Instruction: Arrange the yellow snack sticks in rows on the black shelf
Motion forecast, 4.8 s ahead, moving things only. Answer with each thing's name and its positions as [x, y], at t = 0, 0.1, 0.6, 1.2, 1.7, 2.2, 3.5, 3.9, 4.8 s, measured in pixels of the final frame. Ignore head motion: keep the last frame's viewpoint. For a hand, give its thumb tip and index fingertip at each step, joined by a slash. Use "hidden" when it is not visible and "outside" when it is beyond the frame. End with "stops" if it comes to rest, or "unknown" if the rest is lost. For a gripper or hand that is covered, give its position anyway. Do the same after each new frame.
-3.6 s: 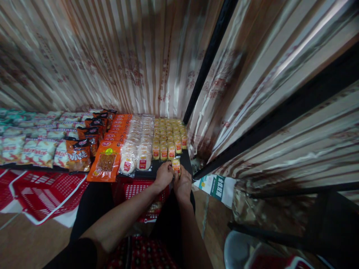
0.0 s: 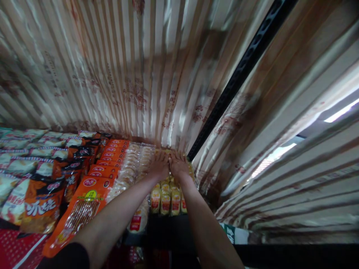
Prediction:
left hand: [169, 164]/[169, 155] [168, 164]/[168, 156] [168, 165]/[168, 158] [166, 160]/[167, 154] [169, 158]/[167, 152] [171, 166]/[170, 158] [171, 172]/[168, 164] [168, 176]/[163, 167] [173, 183]/[169, 172]
right hand: [171, 159]/[170, 152] [170, 159]/[170, 153] [169, 159]/[170, 154] [167, 155]/[167, 151] [171, 154]/[173, 150] [173, 162]/[174, 155] [173, 165]/[175, 159] [170, 169]/[171, 162] [176, 173]/[178, 166]

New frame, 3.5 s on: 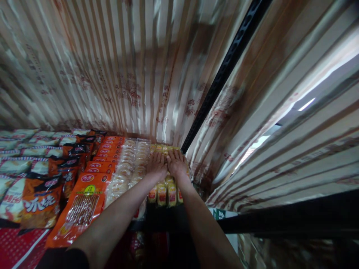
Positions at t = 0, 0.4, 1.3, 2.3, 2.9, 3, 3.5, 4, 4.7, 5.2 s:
left hand: [167, 163]/[164, 156] [164, 167]/[159, 159] [169, 173]/[165, 163] [169, 167]/[166, 158] [165, 165]/[160, 157] [165, 165]/[160, 157] [163, 158]/[160, 152] [164, 159]/[161, 153] [167, 196]/[167, 182] [163, 218]/[166, 202]
right hand: [168, 157]/[170, 151] [166, 161]/[166, 154] [172, 164]/[173, 157] [172, 160]/[173, 155] [167, 160]/[168, 154] [167, 160]/[168, 154] [165, 155]/[166, 149] [166, 155]/[166, 149] [175, 186]/[178, 173] [168, 209]/[172, 194]

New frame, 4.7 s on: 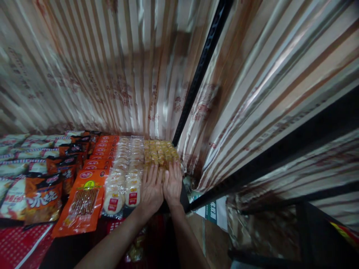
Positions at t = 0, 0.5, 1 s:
left hand: [161, 182]/[161, 170] [159, 201]/[161, 188] [160, 203]/[162, 190]
right hand: [168, 172]/[170, 162] [163, 193]/[166, 181] [164, 196]/[167, 182]

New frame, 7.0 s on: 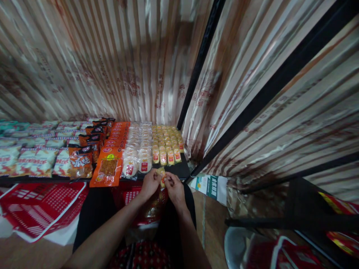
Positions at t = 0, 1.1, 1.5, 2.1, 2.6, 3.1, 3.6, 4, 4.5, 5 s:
yellow snack pack with red label: [162, 178] [182, 166] [183, 167] [185, 154] [186, 151] [184, 151] stops
left hand: [161, 175]/[161, 175] [173, 160]/[178, 158] [179, 161]/[183, 155] [178, 162]/[179, 159] [178, 162]/[182, 155] stops
right hand: [166, 178]/[164, 174] [181, 170]/[187, 163] [181, 170]/[188, 165] [184, 160]/[190, 153] [185, 154]/[188, 150] [183, 155]/[185, 152] [183, 154]/[183, 151] [186, 153]/[185, 149] stops

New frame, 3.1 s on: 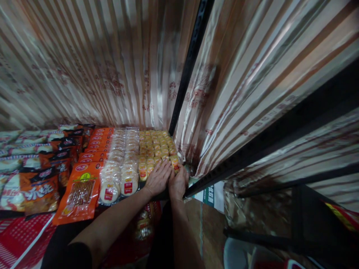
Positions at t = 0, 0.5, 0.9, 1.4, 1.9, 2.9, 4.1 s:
left hand: [168, 176]/[171, 168] [168, 178]/[172, 168] [168, 177]/[172, 167] [168, 177]/[172, 167] [168, 177]/[172, 167] [162, 184]/[165, 172] [162, 185]/[165, 174]
right hand: [175, 170]/[177, 165] [174, 168]/[175, 163] [177, 167]/[177, 160] [176, 165]/[177, 158] [175, 167]/[176, 159] [170, 181]/[169, 171] [168, 184]/[167, 172]

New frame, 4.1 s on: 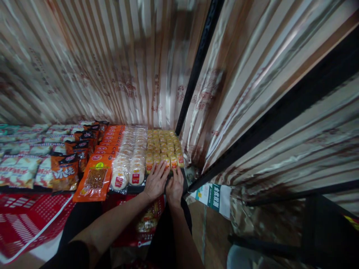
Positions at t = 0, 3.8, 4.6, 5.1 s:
left hand: [167, 179]/[170, 169] [137, 212]/[136, 218] [133, 212]/[132, 216] [132, 211]/[132, 215]
right hand: [173, 179]/[172, 168] [133, 212]/[131, 215] [137, 218]/[131, 216] [139, 219]/[133, 210]

